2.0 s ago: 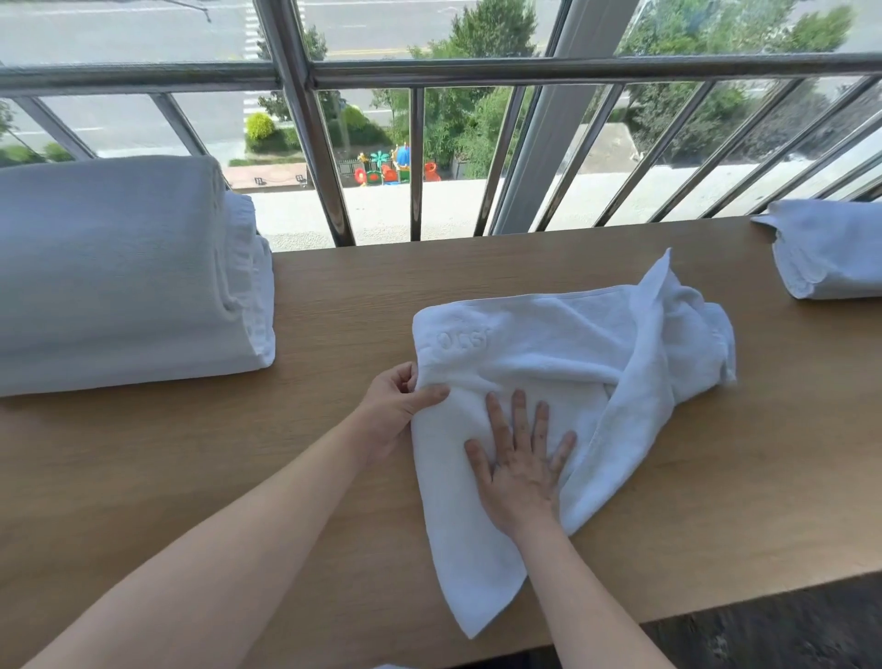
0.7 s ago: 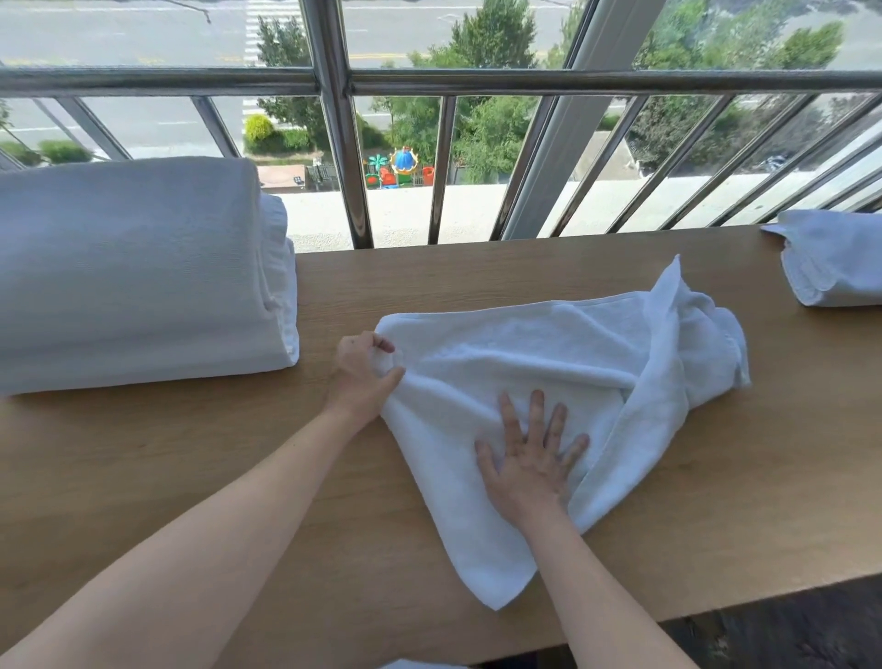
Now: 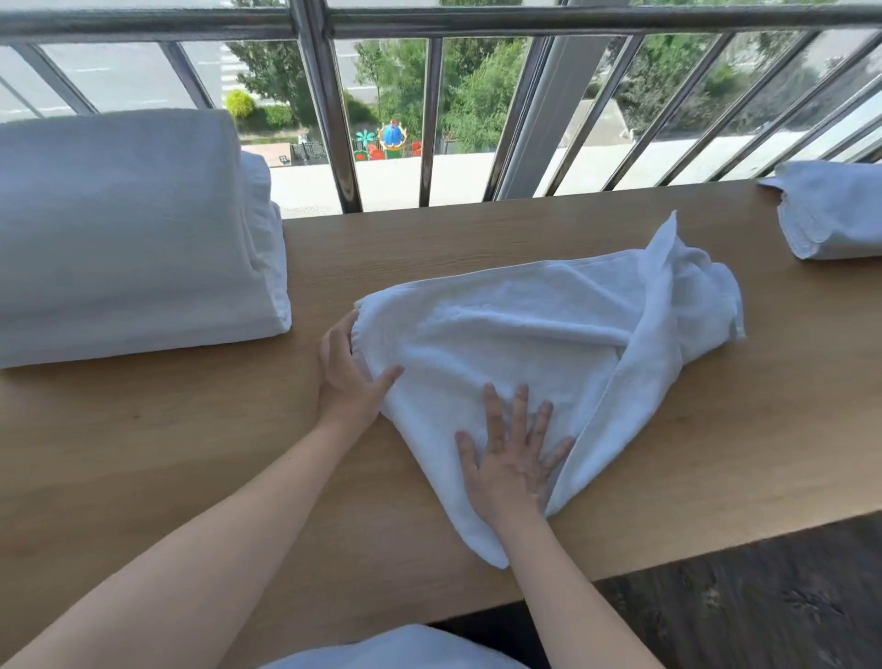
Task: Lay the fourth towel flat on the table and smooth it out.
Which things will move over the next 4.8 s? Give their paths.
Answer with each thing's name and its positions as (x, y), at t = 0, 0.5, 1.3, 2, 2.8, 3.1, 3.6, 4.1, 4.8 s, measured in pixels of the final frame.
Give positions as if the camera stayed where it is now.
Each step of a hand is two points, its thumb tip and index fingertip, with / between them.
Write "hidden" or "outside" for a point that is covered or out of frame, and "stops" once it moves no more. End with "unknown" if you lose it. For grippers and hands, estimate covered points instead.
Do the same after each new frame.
white hand towel: (544, 370) (542, 376) (557, 398) (551, 370) (607, 368) (655, 350) (672, 346) (657, 341) (650, 376)
left hand: (400, 369)/(359, 316) (441, 497)/(412, 444) (469, 521)/(462, 490) (527, 491)/(538, 437) (719, 296)/(690, 260) (742, 286)/(738, 275) (738, 277)/(716, 238) (781, 351)/(757, 301) (721, 359)/(699, 319)
right hand: (466, 428)/(500, 386) (463, 434)/(493, 389) (540, 504)/(547, 452) (603, 422)/(628, 378) (757, 336)/(768, 319) (782, 331)/(772, 319) (853, 362)/(878, 359) (876, 385)/outside (757, 356)/(761, 317)

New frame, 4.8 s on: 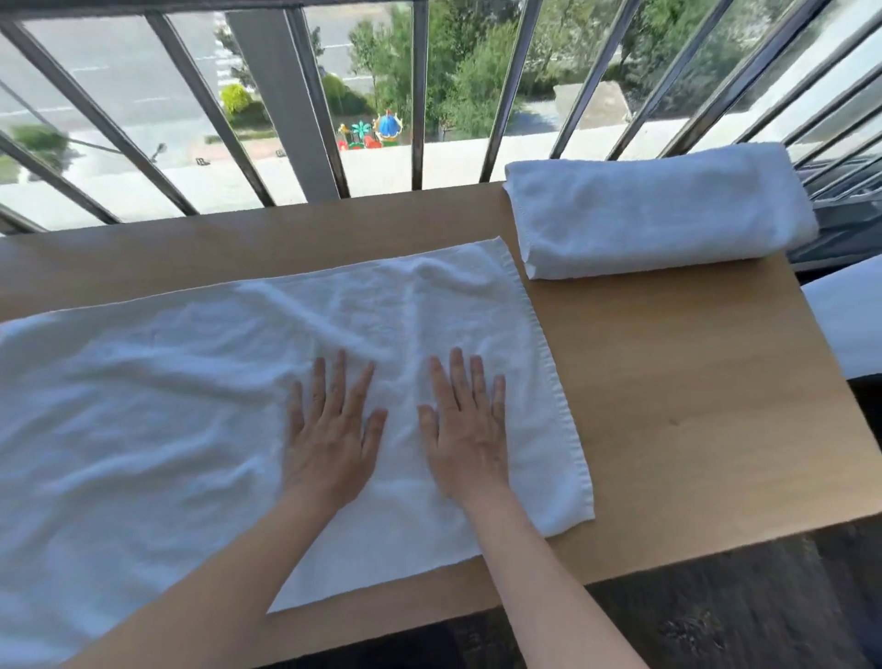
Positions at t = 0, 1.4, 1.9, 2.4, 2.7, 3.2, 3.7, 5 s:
white hand towel: (241, 441) (277, 423) (261, 434) (284, 430) (295, 424) (264, 434) (231, 433) (227, 446)
left hand: (377, 410)/(365, 360) (375, 369)/(358, 322) (373, 371)/(359, 329) (299, 488)/(306, 440) (219, 501)/(212, 450) (80, 511)/(64, 460) (85, 495)/(82, 437) (95, 524)/(83, 469)
right hand: (428, 405)/(441, 356) (491, 378)/(521, 340) (507, 449)/(539, 402) (354, 458)/(367, 402) (274, 471)/(293, 414) (185, 483)/(205, 418) (149, 496)/(164, 433) (138, 490)/(157, 431)

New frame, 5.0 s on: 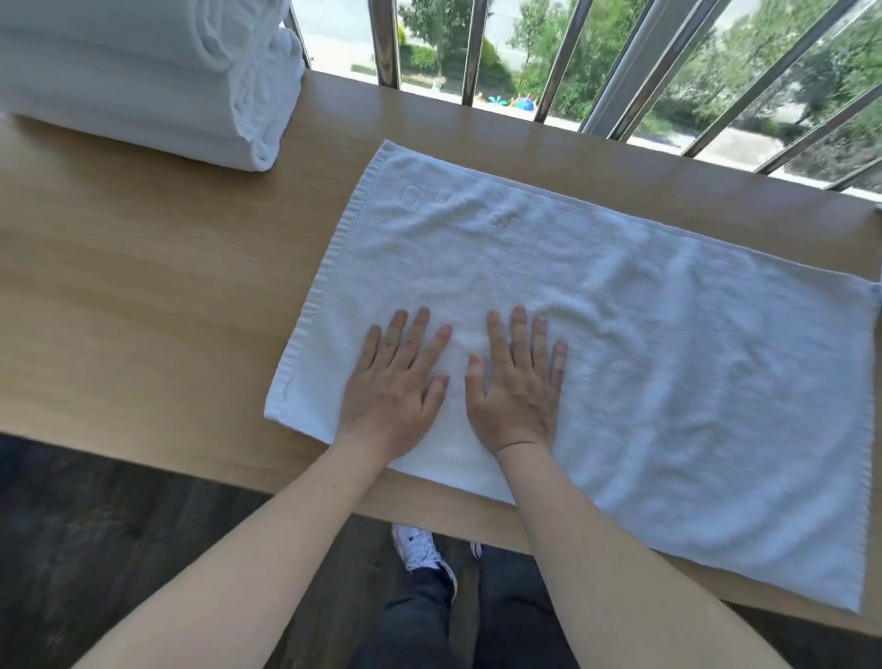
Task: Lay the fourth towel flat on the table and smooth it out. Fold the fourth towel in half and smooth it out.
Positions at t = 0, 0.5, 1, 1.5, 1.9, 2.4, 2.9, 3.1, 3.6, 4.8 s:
white hand towel: (586, 352) (571, 350) (587, 356) (612, 357) (651, 344) (713, 348) (695, 335) (671, 345) (618, 336) (448, 314)
left hand: (441, 371)/(439, 319) (547, 407)/(558, 362) (676, 420)/(680, 370) (736, 374)/(719, 330) (851, 337)/(850, 295) outside/(881, 302) (830, 296)/(808, 290) (765, 280)/(772, 287) (594, 154)/(615, 147) (353, 241)/(333, 223)
right hand: (477, 357)/(499, 312) (597, 417)/(622, 372) (717, 426)/(740, 385) (803, 375)/(828, 339) outside (877, 526)/outside (877, 479)/(862, 473) (827, 456)/(829, 452) (594, 394)/(583, 393) (286, 381)/(299, 372)

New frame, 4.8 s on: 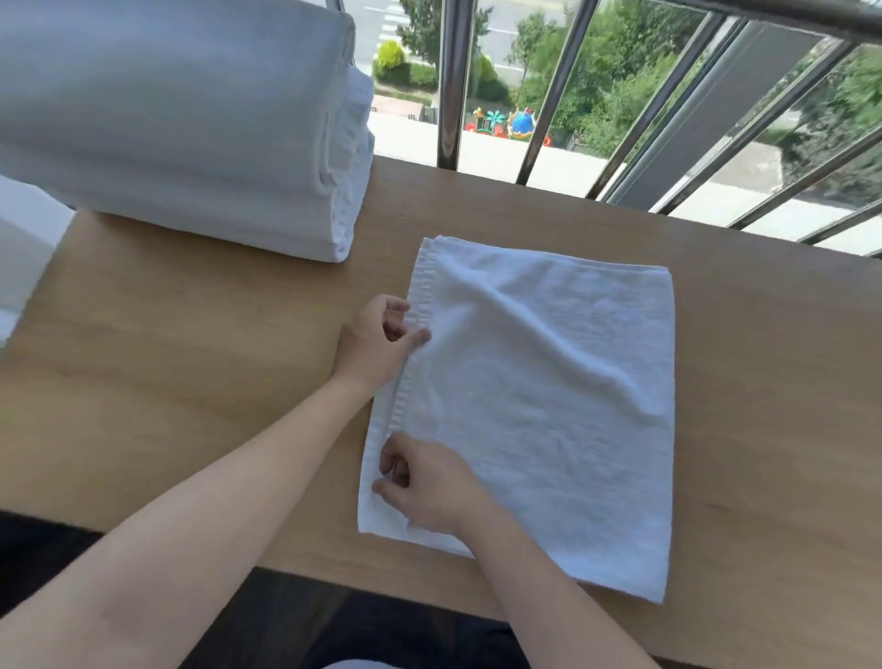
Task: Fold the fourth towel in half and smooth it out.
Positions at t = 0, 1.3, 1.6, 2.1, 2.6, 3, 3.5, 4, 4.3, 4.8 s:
white hand towel: (531, 407) (532, 445) (539, 446) (538, 438) (573, 452) (548, 431) (540, 420) (548, 392) (547, 387) (553, 380)
left hand: (431, 332)/(410, 314) (448, 373)/(469, 333) (463, 345)/(470, 314) (458, 295)/(449, 290) (452, 299)/(436, 287) (437, 253)/(431, 251) (439, 244)/(438, 244) (461, 221)/(461, 221) (468, 213)/(465, 217) (476, 222)/(465, 209)
right hand: (376, 479)/(387, 468) (564, 404)/(566, 378) (625, 372)/(622, 343) (645, 340)/(657, 329) (769, 355)/(778, 357) (738, 337)/(749, 339) (723, 324)/(723, 321) (736, 312)/(733, 312) (731, 311)/(729, 313) (721, 315)/(746, 303)

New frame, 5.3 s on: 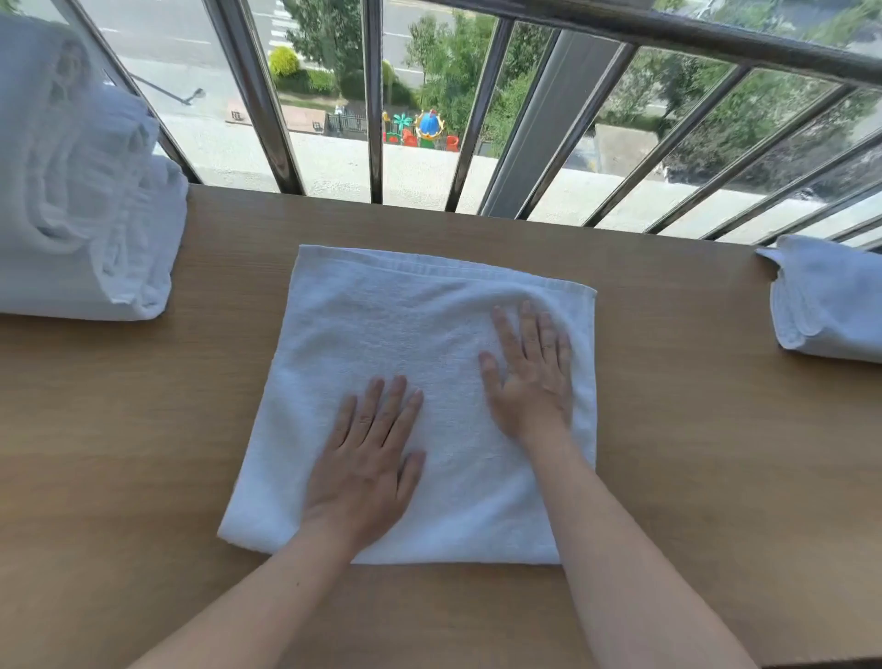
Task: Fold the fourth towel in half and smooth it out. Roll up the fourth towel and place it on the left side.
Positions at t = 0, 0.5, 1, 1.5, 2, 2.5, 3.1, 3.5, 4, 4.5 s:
white hand towel: (430, 400) (427, 403) (446, 406) (451, 401) (444, 401) (445, 403) (447, 413) (444, 422) (443, 426) (452, 373)
left hand: (416, 450)/(410, 393) (420, 449)/(420, 395) (404, 466)/(410, 412) (360, 273)/(347, 233) (379, 485)/(381, 423) (379, 481)/(373, 417) (381, 482)/(378, 420) (318, 500)/(321, 438) (283, 555)/(293, 527) (284, 330)/(280, 329)
right hand: (488, 353)/(501, 309) (485, 451)/(507, 401) (447, 458)/(469, 408) (433, 460)/(460, 405) (438, 461)/(459, 408) (490, 321)/(509, 285) (520, 451)/(558, 412) (515, 510)/(537, 457) (592, 560)/(591, 532) (648, 356)/(640, 350)

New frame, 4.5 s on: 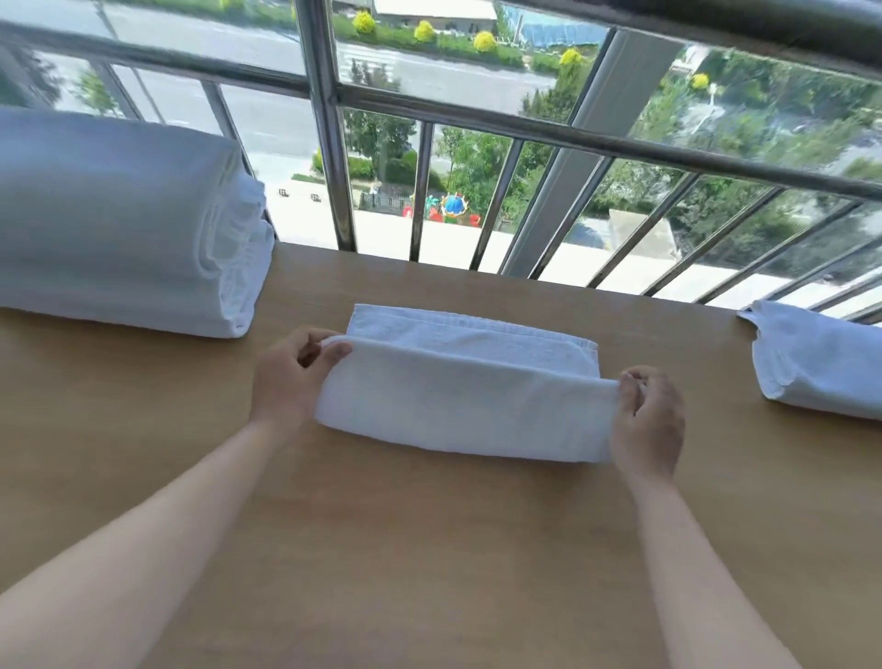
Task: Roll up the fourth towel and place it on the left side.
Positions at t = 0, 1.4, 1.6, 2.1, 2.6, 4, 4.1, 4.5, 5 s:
white hand towel: (471, 386) (480, 358) (481, 363) (485, 375) (167, 173) outside outside outside outside
left hand: (345, 343)/(342, 343) (404, 342)/(390, 309) (389, 346)/(368, 321) (444, 351)/(437, 328) (232, 146)/(214, 111) outside outside outside outside
right hand: (632, 382)/(626, 378) (550, 362)/(567, 335) (554, 365)/(574, 341) (531, 351)/(521, 325) (322, 121)/(306, 65) (164, 120)/(204, 103) (163, 114)/(189, 88) (185, 141)/(193, 105) (74, 130)/(125, 104)

